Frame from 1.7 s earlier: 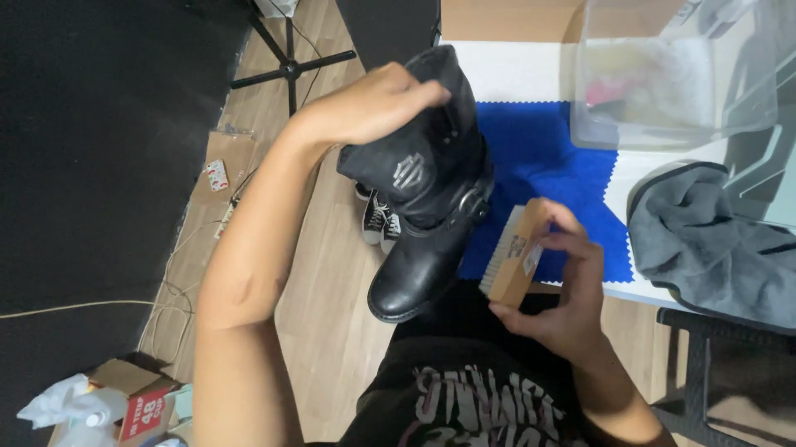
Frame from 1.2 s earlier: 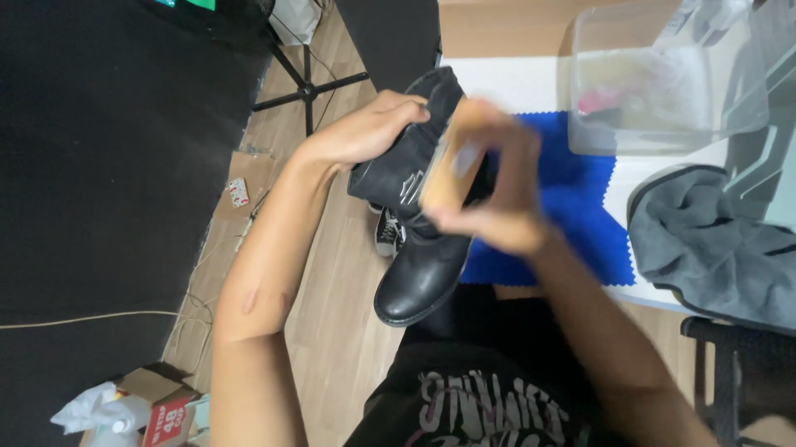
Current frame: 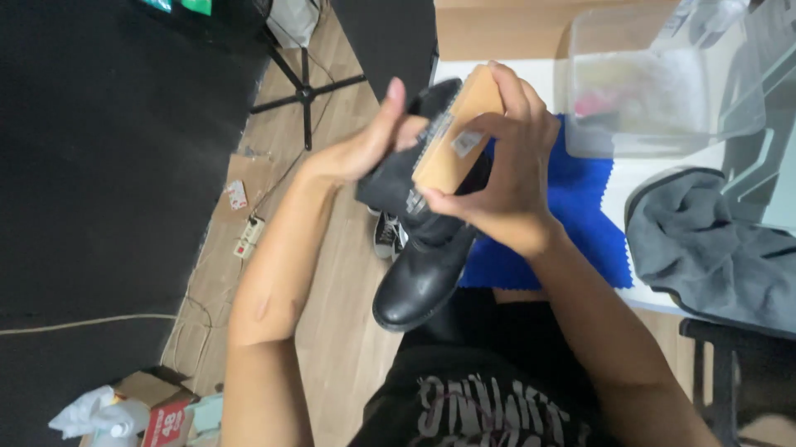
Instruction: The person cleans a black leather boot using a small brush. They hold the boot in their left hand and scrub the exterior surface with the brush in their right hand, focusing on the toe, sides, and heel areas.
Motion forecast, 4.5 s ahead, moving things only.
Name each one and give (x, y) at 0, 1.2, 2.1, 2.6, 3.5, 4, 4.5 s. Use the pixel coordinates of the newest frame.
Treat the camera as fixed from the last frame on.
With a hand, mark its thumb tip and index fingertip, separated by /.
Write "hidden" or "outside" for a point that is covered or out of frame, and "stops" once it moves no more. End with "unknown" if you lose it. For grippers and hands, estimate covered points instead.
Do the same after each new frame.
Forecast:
black leather boot: (420, 217) (408, 211) (222, 217) (364, 178) (514, 169) (519, 170) (509, 206)
wooden shoe brush: (458, 132) (514, 298) (400, 301) (554, 290) (529, 253) (567, 221) (653, 200)
left hand: (398, 88)/(396, 151) (413, 140)/(404, 127) (143, 168)/(113, 149) (353, 137)/(360, 112) (544, 232)/(523, 231) (548, 217)/(478, 217) (525, 241)/(509, 239)
right hand: (428, 199)/(464, 135) (513, 317)/(528, 272) (401, 326)/(390, 276) (575, 331)/(570, 253) (479, 278)/(557, 274) (522, 250)/(594, 229) (623, 226)/(720, 185)

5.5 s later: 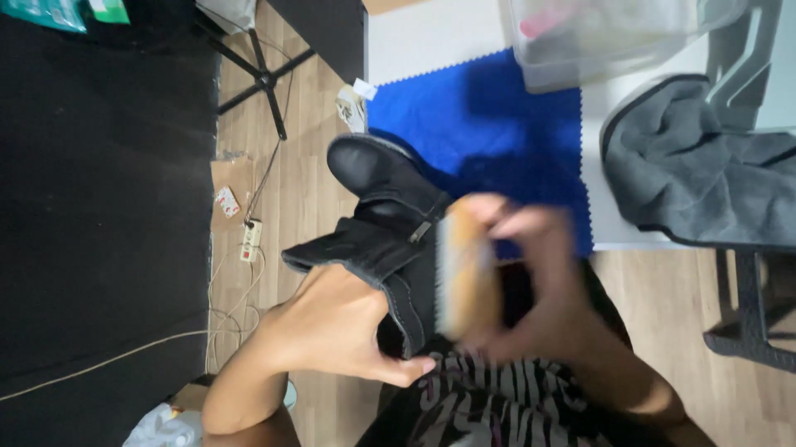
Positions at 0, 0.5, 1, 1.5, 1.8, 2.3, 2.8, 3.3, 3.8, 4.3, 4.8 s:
black leather boot: (386, 242) (383, 243) (377, 252) (378, 241) (381, 231) (379, 253) (379, 260) (377, 238) (368, 239) (375, 239) (379, 242)
wooden shoe brush: (464, 271) (481, 214) (499, 194) (488, 184) (510, 274) (505, 197) (352, 148) (348, 78) (378, 76) (471, 249) (466, 255)
left hand: (428, 367)/(405, 322) (418, 367)/(413, 297) (413, 379)/(410, 309) (402, 367)/(410, 306) (407, 347)/(399, 303) (395, 380)/(398, 322) (394, 388)/(419, 287) (398, 380)/(390, 333) (387, 369)/(414, 278) (391, 357)/(385, 331) (393, 354)/(383, 336)
right hand: (465, 306)/(507, 216) (456, 262)/(500, 191) (480, 228)/(515, 169) (479, 227)/(522, 159) (523, 335)/(513, 243) (496, 264)/(509, 181) (361, 203)/(344, 136) (360, 138)/(344, 73) (370, 121)/(378, 41) (478, 296)/(490, 201) (469, 317)/(473, 234)

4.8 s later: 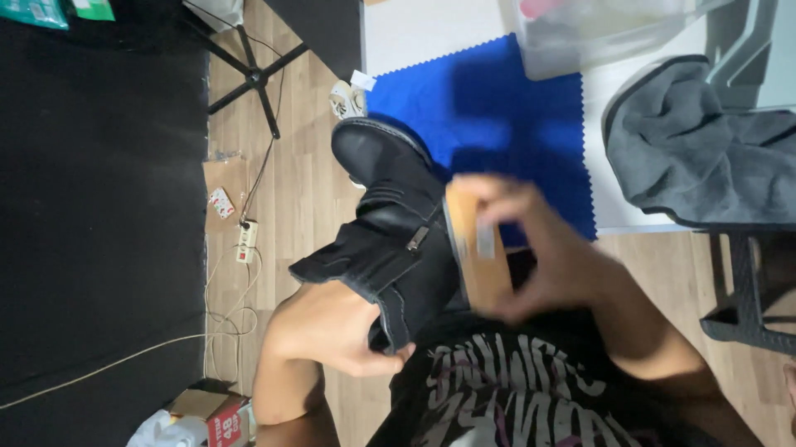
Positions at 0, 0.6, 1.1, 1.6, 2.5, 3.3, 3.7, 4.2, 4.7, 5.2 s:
black leather boot: (388, 236) (403, 193) (453, 170) (454, 155) (433, 187) (422, 166) (422, 172) (420, 167) (429, 158) (421, 165)
wooden shoe brush: (478, 246) (533, 268) (542, 232) (488, 221) (544, 213) (501, 238) (510, 236) (538, 222) (498, 191) (611, 144)
left hand: (408, 348)/(397, 330) (431, 283)/(418, 255) (520, 143)/(496, 130) (534, 132)/(512, 123) (504, 234)/(493, 223) (474, 157)/(472, 168) (468, 153)/(468, 165) (467, 149)/(468, 165) (476, 143)/(473, 160) (467, 154)/(469, 170)
right hand: (483, 308)/(485, 224) (546, 328)/(548, 241) (527, 268)/(591, 223) (469, 241)/(538, 217) (527, 235)/(609, 207) (477, 275)/(519, 224) (484, 263)/(499, 209) (509, 260)/(595, 221) (459, 240)/(529, 228) (561, 161)/(633, 173)

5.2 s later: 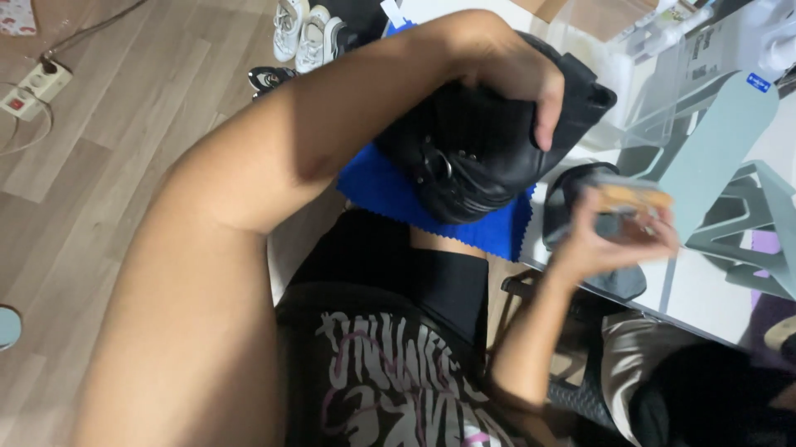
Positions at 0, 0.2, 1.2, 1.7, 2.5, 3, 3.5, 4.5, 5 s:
wooden shoe brush: (629, 197) (634, 212) (620, 74) (618, 71) (677, 130) (555, 202) (635, 204) (503, 223) (518, 219)
right hand: (579, 193)/(635, 224) (617, 229)/(671, 241) (584, 91)/(646, 52) (581, 86)/(642, 55) (627, 157)/(745, 138) (492, 223)/(580, 231) (590, 203)/(645, 226) (457, 223)/(524, 222) (466, 217)/(506, 231)

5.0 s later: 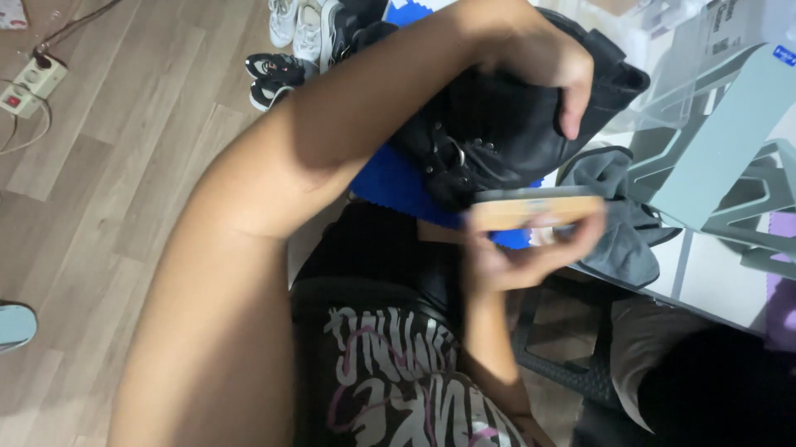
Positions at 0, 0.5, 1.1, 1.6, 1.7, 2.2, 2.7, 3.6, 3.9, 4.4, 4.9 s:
black leather boot: (504, 118) (505, 122) (507, 120) (505, 119) (504, 115) (508, 124) (494, 116) (494, 126) (487, 132) (494, 129) (498, 122)
wooden shoe brush: (535, 209) (532, 214) (535, 209) (549, 209) (540, 204) (565, 193) (545, 177) (535, 189) (525, 201) (536, 209) (520, 214)
left hand: (574, 133)/(540, 151) (582, 135)/(551, 148) (590, 132)/(553, 148) (588, 138)/(557, 153) (588, 136)/(555, 153) (588, 135)/(557, 155) (574, 135)/(541, 150) (563, 170)/(539, 149) (558, 175)/(541, 149) (562, 163)/(541, 148) (568, 143)/(539, 152)
right hand: (479, 207)/(522, 222) (466, 203)/(503, 217) (468, 205)/(519, 216) (490, 210)/(540, 221) (490, 211)/(547, 217) (524, 211)/(575, 211) (529, 209)/(570, 188) (541, 192)/(551, 132) (520, 225)/(545, 171) (474, 221)/(540, 221) (455, 207)/(511, 219)

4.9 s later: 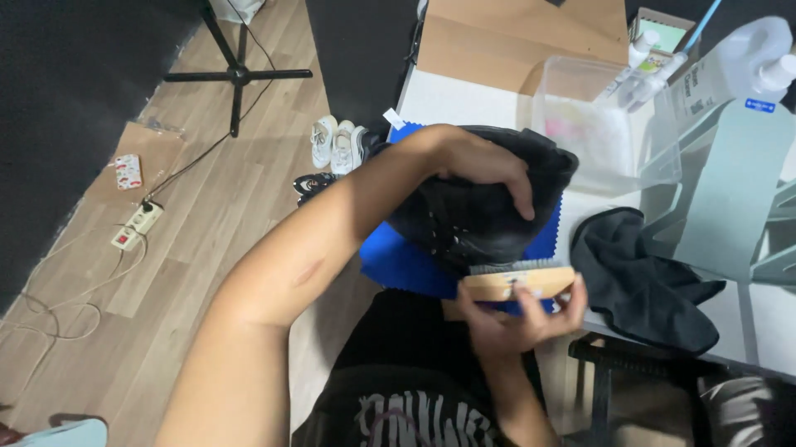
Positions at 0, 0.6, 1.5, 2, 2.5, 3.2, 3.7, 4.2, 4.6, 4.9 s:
black leather boot: (473, 205) (477, 204) (457, 188) (468, 126) (492, 164) (480, 161) (485, 165) stops
wooden shoe brush: (519, 281) (520, 285) (555, 274) (547, 288) (540, 264) (466, 249) (466, 248) (477, 236) (471, 238) (488, 231)
left hand: (531, 213)/(516, 223) (539, 229)/(525, 220) (419, 188)/(389, 165) (415, 83)/(408, 95) (459, 234)/(431, 200) (480, 207)/(476, 203) (471, 197)/(461, 194) (470, 202)/(462, 199) (470, 215)/(462, 208) (474, 206)/(469, 198)
right hand: (460, 282)/(509, 286) (459, 274)/(486, 290) (580, 295)/(569, 262) (578, 295)/(553, 271) (515, 296)/(557, 261) (437, 272)/(491, 238) (438, 274)/(488, 241) (435, 270)/(482, 239) (430, 283)/(479, 244) (436, 275)/(506, 226)

